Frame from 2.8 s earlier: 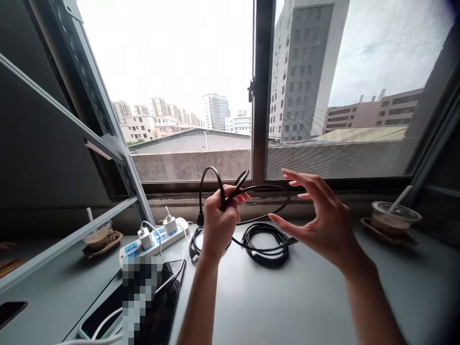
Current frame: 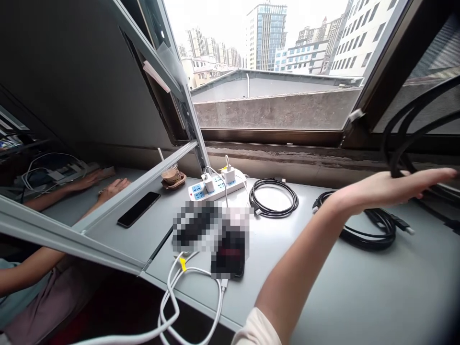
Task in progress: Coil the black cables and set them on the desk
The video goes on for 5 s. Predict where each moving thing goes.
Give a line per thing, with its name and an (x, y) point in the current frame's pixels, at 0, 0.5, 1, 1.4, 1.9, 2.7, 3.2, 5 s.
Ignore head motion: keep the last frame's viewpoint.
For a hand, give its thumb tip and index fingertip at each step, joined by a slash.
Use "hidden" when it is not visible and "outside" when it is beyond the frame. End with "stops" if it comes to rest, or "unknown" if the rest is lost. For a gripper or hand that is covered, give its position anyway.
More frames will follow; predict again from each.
black cable: hidden (425, 140) (432, 165) (432, 168) (402, 165) (352, 206) (349, 206) (353, 211)

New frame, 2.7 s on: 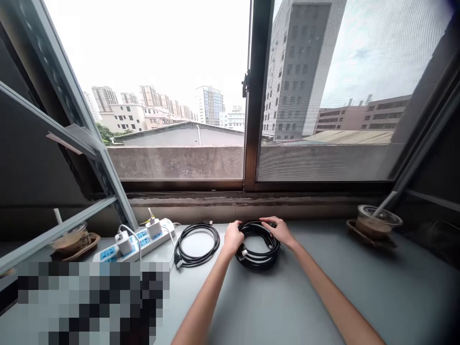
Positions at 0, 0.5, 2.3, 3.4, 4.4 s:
black cable: (197, 243) (197, 243) (197, 243) (201, 259) (190, 249)
left hand: (240, 232)/(242, 225) (242, 233)/(238, 230) (248, 335)/(252, 299) (226, 260)/(222, 262) (206, 244)/(205, 239)
right hand: (262, 222)/(261, 221) (262, 226)/(261, 224) (284, 240)/(289, 240) (289, 246)/(288, 247) (287, 243)/(290, 244)

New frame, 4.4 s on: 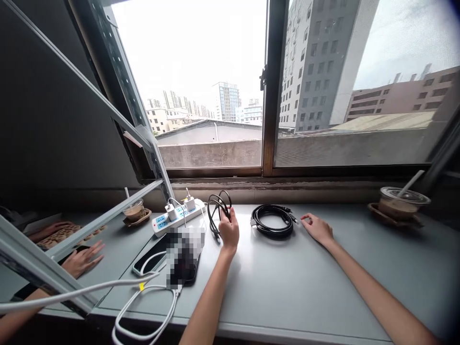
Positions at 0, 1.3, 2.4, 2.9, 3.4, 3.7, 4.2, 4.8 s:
black cable: (219, 213) (264, 283) (256, 178) (260, 170) (272, 171) (274, 169) (252, 194) (264, 190)
left hand: (231, 209)/(230, 208) (285, 316)/(270, 322) (228, 151)/(242, 167) (197, 164)/(215, 177) (206, 159)/(221, 175) (208, 159)/(226, 182) (197, 160)/(214, 207) (278, 202)/(272, 203)
right hand: (301, 219)/(305, 220) (302, 226)/(301, 225) (290, 159)/(286, 146) (339, 160)/(313, 146) (372, 164)/(335, 152) (340, 166)/(319, 151) (273, 176)/(267, 163) (271, 170)/(264, 163)

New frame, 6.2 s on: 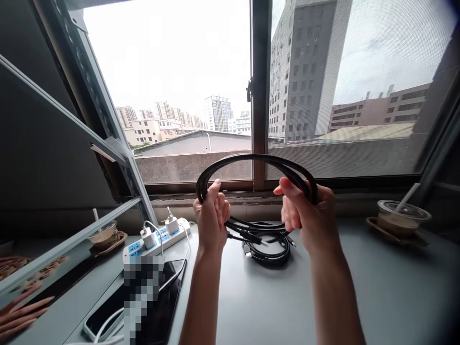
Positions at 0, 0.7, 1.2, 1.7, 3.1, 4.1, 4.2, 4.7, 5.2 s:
black cable: (256, 196) (268, 197) (255, 183) (251, 201) (262, 227) (258, 222) (258, 222) (250, 218) (244, 208)
left hand: (221, 182)/(213, 213) (269, 203)/(282, 225) (229, 178)/(235, 189) (229, 185)/(235, 196) (265, 215)/(252, 215) (237, 182)/(247, 184) (235, 178)/(243, 188) (248, 189)/(240, 201) (231, 182)/(228, 190)
right hand: (277, 180)/(274, 197) (290, 189)/(302, 222) (269, 177)/(275, 168) (270, 187)/(280, 156) (265, 187)/(264, 181) (261, 187)/(257, 181) (260, 187)/(257, 180) (252, 193)/(258, 198) (259, 189)/(263, 193)

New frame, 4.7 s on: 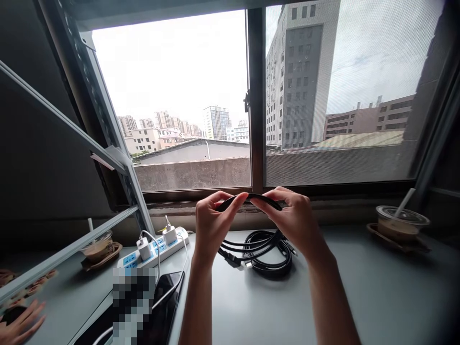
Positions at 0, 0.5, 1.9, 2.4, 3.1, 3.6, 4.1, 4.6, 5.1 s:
black cable: (250, 225) (244, 216) (254, 223) (260, 225) (267, 212) (277, 197) (269, 228) (270, 247) (269, 249)
left hand: (248, 196)/(240, 208) (231, 188)/(228, 197) (220, 183)/(226, 200) (234, 190)/(225, 210) (247, 189)/(249, 199) (255, 203)/(258, 206) (249, 224)/(249, 223) (256, 241)/(249, 237) unknown
right hand: (252, 200)/(258, 205) (259, 195)/(263, 199) (270, 199)/(269, 176) (272, 192)/(271, 180) (287, 179)/(290, 169) (298, 177)/(303, 168) (283, 224)/(278, 211) (278, 236)/(278, 234) (273, 234)/(275, 234)

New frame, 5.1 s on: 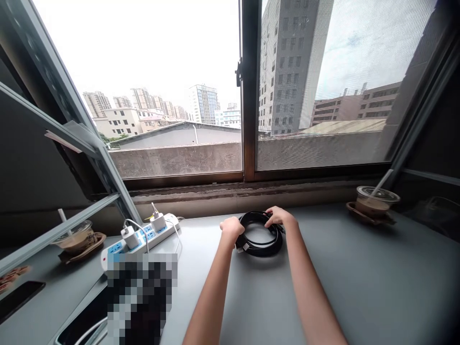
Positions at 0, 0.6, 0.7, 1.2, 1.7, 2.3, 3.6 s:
right hand: (263, 217)/(265, 216) (266, 212)/(268, 210) (266, 211)/(268, 209) (269, 208)/(270, 208) (267, 211)/(268, 212) (268, 215)/(269, 213) (292, 225)/(296, 224)

